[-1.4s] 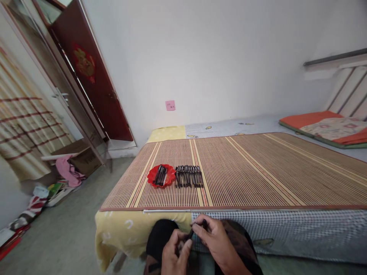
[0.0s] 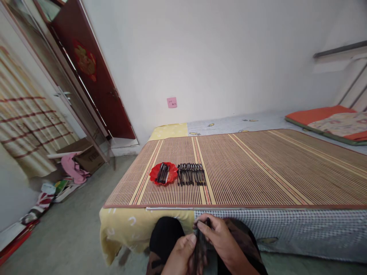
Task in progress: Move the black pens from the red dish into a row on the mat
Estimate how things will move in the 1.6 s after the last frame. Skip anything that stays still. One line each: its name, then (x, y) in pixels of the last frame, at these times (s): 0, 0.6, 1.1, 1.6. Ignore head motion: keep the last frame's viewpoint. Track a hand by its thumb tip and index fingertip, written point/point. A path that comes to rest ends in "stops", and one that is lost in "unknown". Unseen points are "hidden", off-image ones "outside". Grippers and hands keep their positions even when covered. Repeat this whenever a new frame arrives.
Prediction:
black pen: (197, 235) (203, 233) (213, 221) (207, 223)
left hand: (196, 233)/(203, 248) (201, 240)/(204, 253) (203, 233)/(202, 237) (200, 235)/(201, 240)
right hand: (195, 222)/(196, 226) (203, 212)/(204, 218) (221, 201)/(221, 204) (214, 205)/(209, 206)

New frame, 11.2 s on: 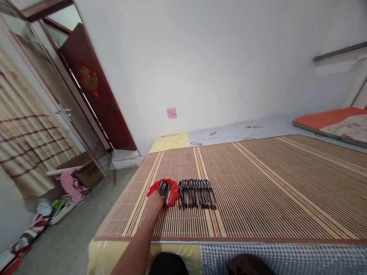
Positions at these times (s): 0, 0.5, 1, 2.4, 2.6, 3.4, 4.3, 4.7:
black pen: hidden (166, 206) (193, 262) outside outside outside (227, 245) (215, 267)

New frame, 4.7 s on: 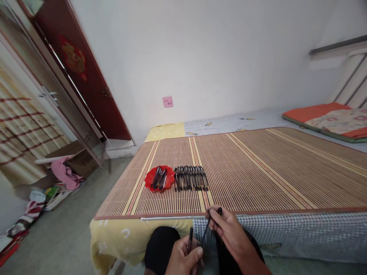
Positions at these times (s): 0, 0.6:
left hand: (202, 247)/(199, 252) (196, 255)/(198, 260)
right hand: (210, 209)/(208, 213) (213, 221)/(206, 220)

